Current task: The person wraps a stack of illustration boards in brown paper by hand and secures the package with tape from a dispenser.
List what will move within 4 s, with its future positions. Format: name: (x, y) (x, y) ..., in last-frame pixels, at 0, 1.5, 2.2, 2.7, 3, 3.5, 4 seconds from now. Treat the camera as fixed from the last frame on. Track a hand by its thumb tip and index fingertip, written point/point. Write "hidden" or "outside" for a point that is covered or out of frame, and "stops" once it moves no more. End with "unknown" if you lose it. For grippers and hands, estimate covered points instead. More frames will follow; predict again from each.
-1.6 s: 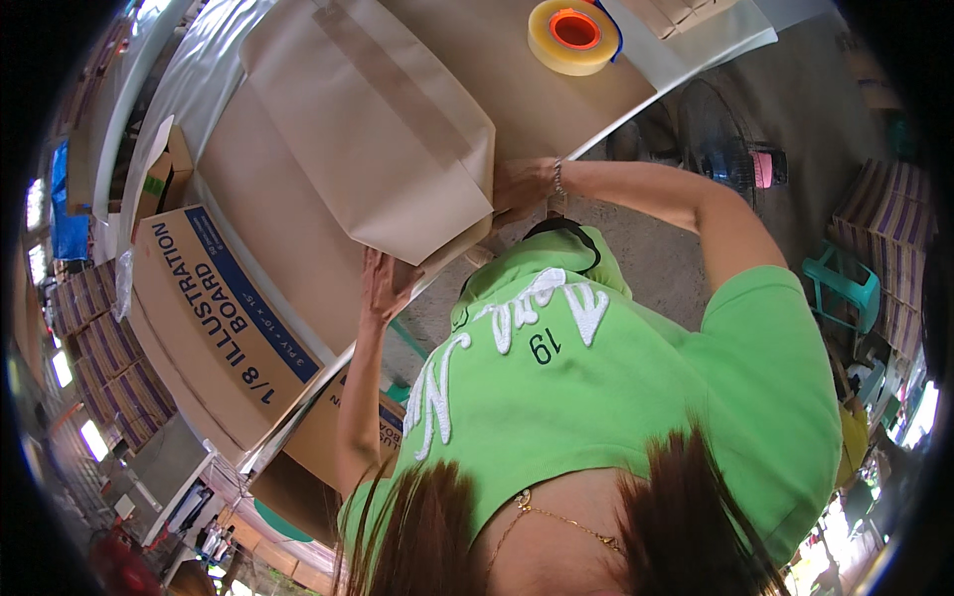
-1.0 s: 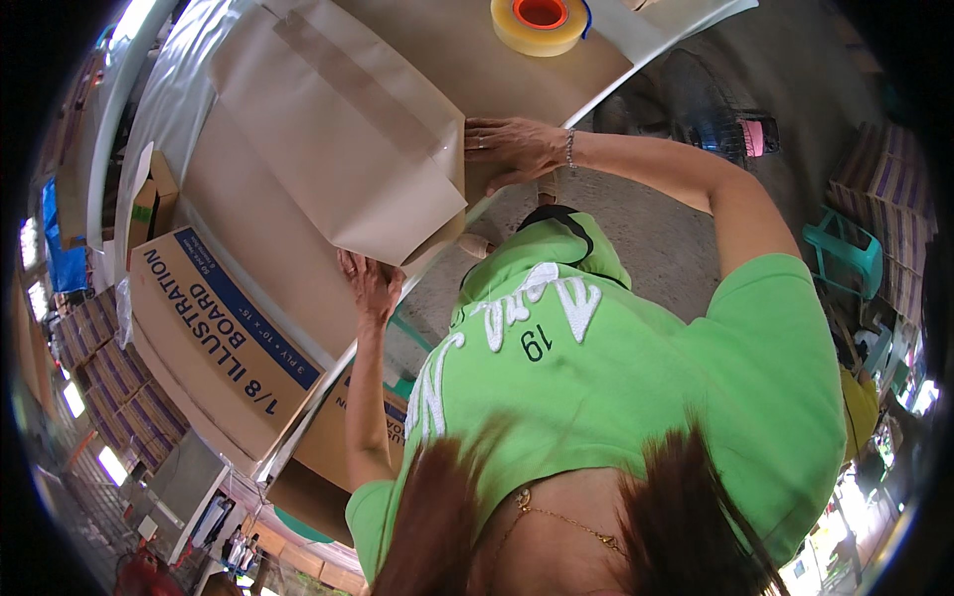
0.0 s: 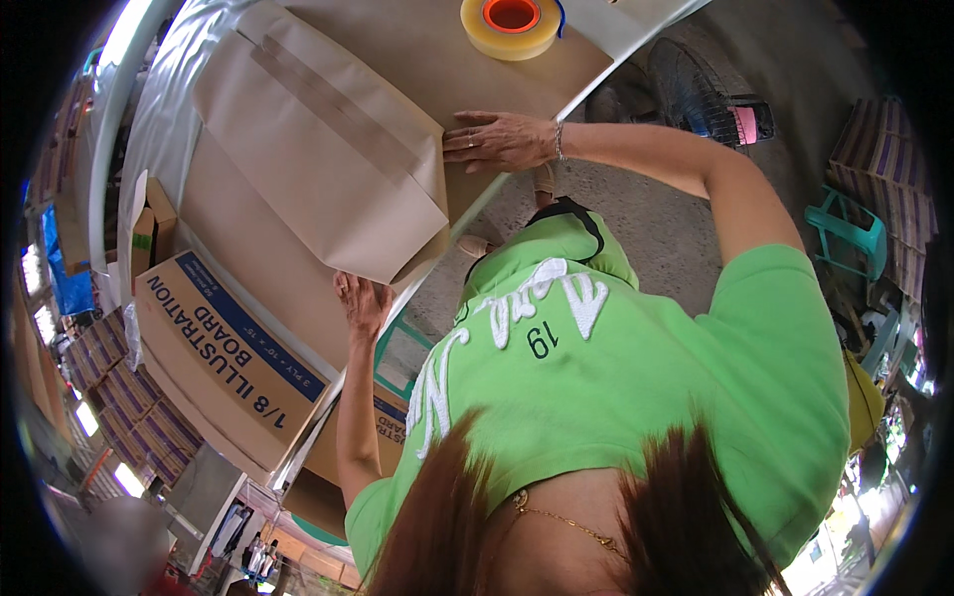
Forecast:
brown paper-wrapped stack of boards: (324, 143) (340, 155) (341, 151) (347, 159) stops
left hand: (384, 285)/(364, 260) (332, 286)/(352, 269) (330, 249)/(346, 251) (360, 254)/(376, 258) (361, 256)/(380, 259) (384, 262)/(403, 262) (395, 264)/(416, 273)
right hand: (470, 171)/(436, 160) (492, 167)/(489, 160) (430, 122)/(462, 150) (443, 151)/(452, 175) (443, 152)/(456, 177) (447, 178)/(458, 196) (457, 191)/(470, 205)

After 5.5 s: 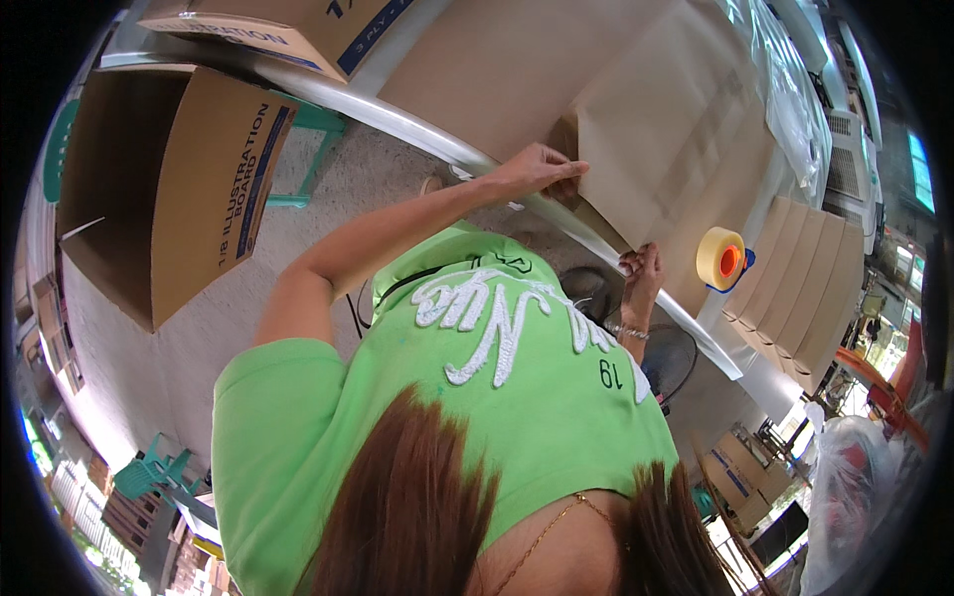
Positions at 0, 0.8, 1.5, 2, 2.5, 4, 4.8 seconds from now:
brown paper-wrapped stack of boards: (668, 134) (659, 122) (661, 122) (652, 129) (624, 114) (636, 109) (618, 120)
left hand: (582, 159)/(573, 187) (571, 177)/(584, 155) (566, 177)/(582, 166) (556, 189)/(565, 169) (522, 186)/(551, 165) (532, 182)/(539, 156) (548, 201)/(569, 168)
right hand: (654, 245)/(638, 249) (620, 235)/(634, 217) (634, 248)/(637, 230) (595, 235)/(595, 211) (615, 239)/(611, 220) (605, 232)/(611, 205) (579, 211)/(583, 190)

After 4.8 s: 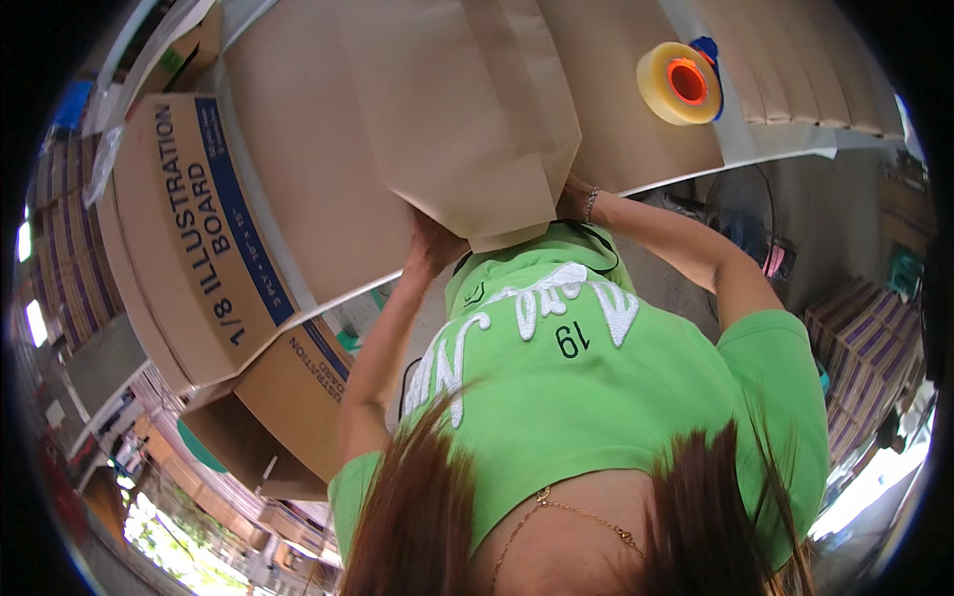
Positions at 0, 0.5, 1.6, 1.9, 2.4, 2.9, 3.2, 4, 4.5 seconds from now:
brown paper-wrapped stack of boards: (455, 97) (467, 99) (476, 76) (480, 69) (483, 82) (455, 84) (472, 54) (477, 42) (483, 43)
left hand: (484, 224)/(468, 184) (457, 231)/(437, 185) (464, 216)/(460, 201) (460, 205)/(459, 181) (483, 210)/(474, 179) (417, 213)/(426, 206) (405, 208)/(423, 206) (413, 206)/(429, 203) (414, 208)/(430, 204)
right hand: (514, 202)/(499, 182) (528, 196)/(514, 177) (558, 188)/(541, 172) (576, 178)/(560, 161) (556, 193)/(539, 171) (545, 188)/(525, 169) (557, 182)/(544, 162) (550, 178)/(530, 175) (570, 174)/(545, 161)

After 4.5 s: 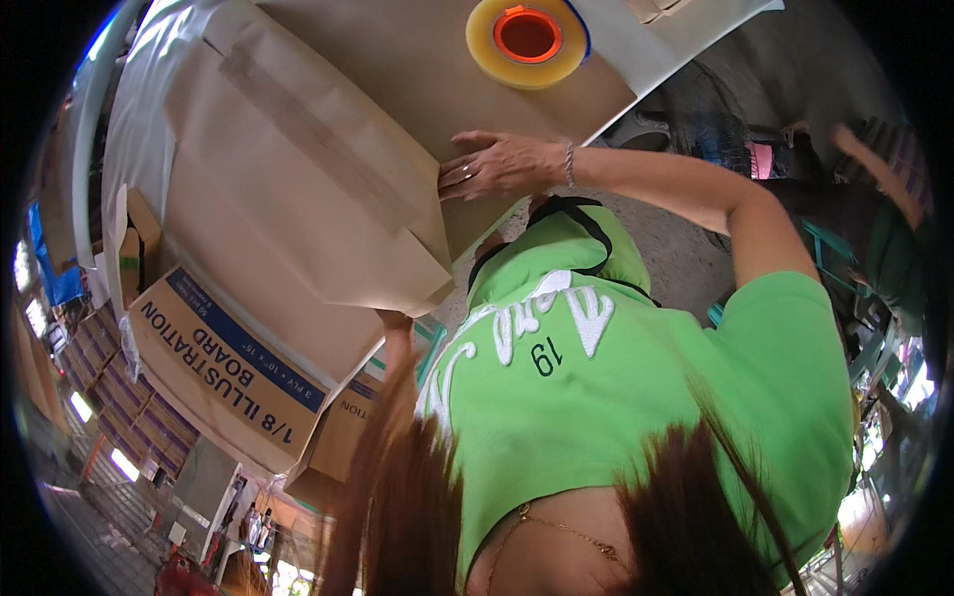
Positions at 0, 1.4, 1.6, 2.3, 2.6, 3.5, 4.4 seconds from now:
brown paper-wrapped stack of boards: (303, 161) (302, 176) (305, 174) (316, 194) (325, 196) (326, 213) (319, 230)
left hand: (376, 274)/(389, 261) (379, 280)/(388, 266) (340, 315)/(333, 302) (278, 247)/(278, 222) (287, 207)/(252, 195) (334, 279)/(350, 274) (326, 278)/(327, 271)
right hand: (470, 200)/(439, 203) (433, 126)/(421, 122) (401, 107)/(394, 88) (361, 112)/(360, 73) (323, 145)/(289, 121) (436, 160)/(440, 175) (420, 162)/(445, 169)

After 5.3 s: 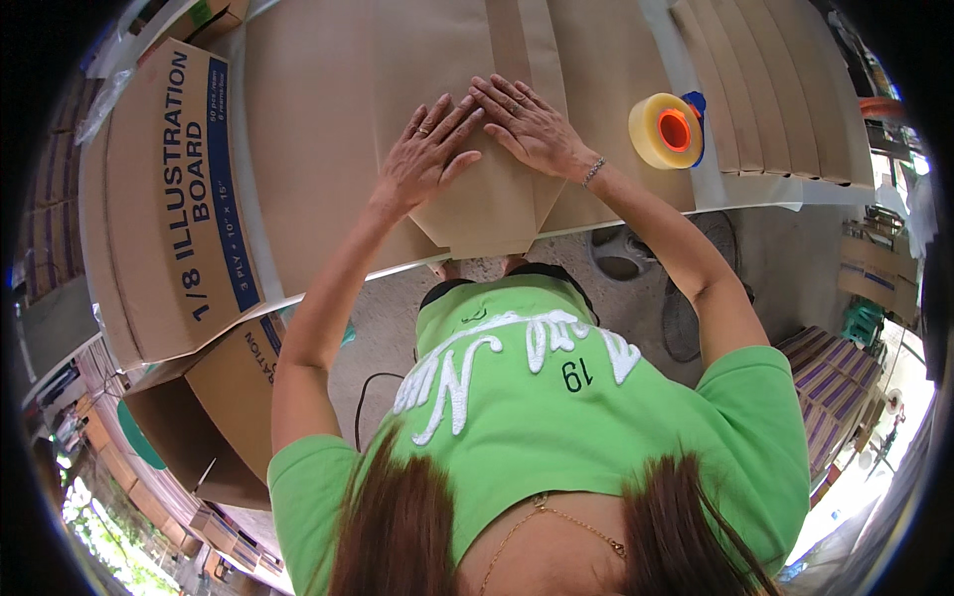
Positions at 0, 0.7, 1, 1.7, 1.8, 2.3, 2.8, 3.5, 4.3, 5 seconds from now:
left hand: (479, 158)/(478, 107) (478, 179)/(482, 123) (478, 180)/(482, 122) (464, 177)/(475, 121) (463, 175)/(474, 120) (418, 179)/(418, 133) (419, 183)/(383, 123) (468, 171)/(488, 112) (434, 226)/(446, 185) (467, 237)/(473, 186)
right hand: (490, 131)/(478, 89) (511, 188)/(490, 118) (514, 192)/(490, 116) (496, 169)/(481, 108) (490, 168)/(470, 107) (504, 161)/(464, 115) (499, 162)/(465, 115) (533, 166)/(519, 110) (505, 159)/(487, 105) (498, 168)/(487, 104)

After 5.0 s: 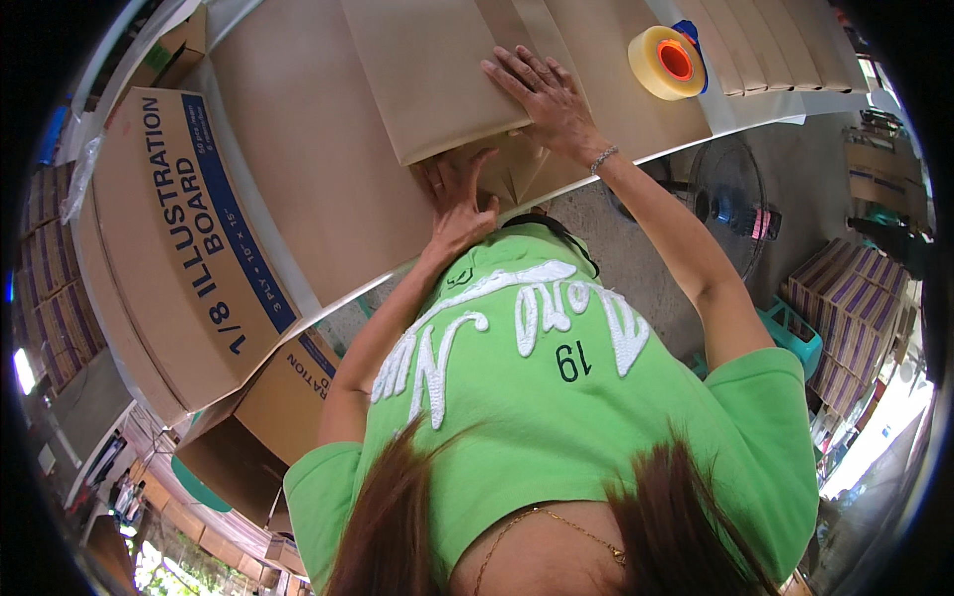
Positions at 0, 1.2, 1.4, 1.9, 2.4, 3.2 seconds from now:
left hand: (497, 204)/(493, 150) (482, 149)/(476, 142) (483, 147)/(478, 141) (472, 147)/(475, 124) (417, 164)/(427, 139) (480, 131)/(457, 112)
right hand: (513, 128)/(489, 65) (582, 114)/(540, 72) (574, 124)/(529, 90) (498, 132)/(500, 119) (495, 132)/(496, 118) (493, 123)/(497, 106)

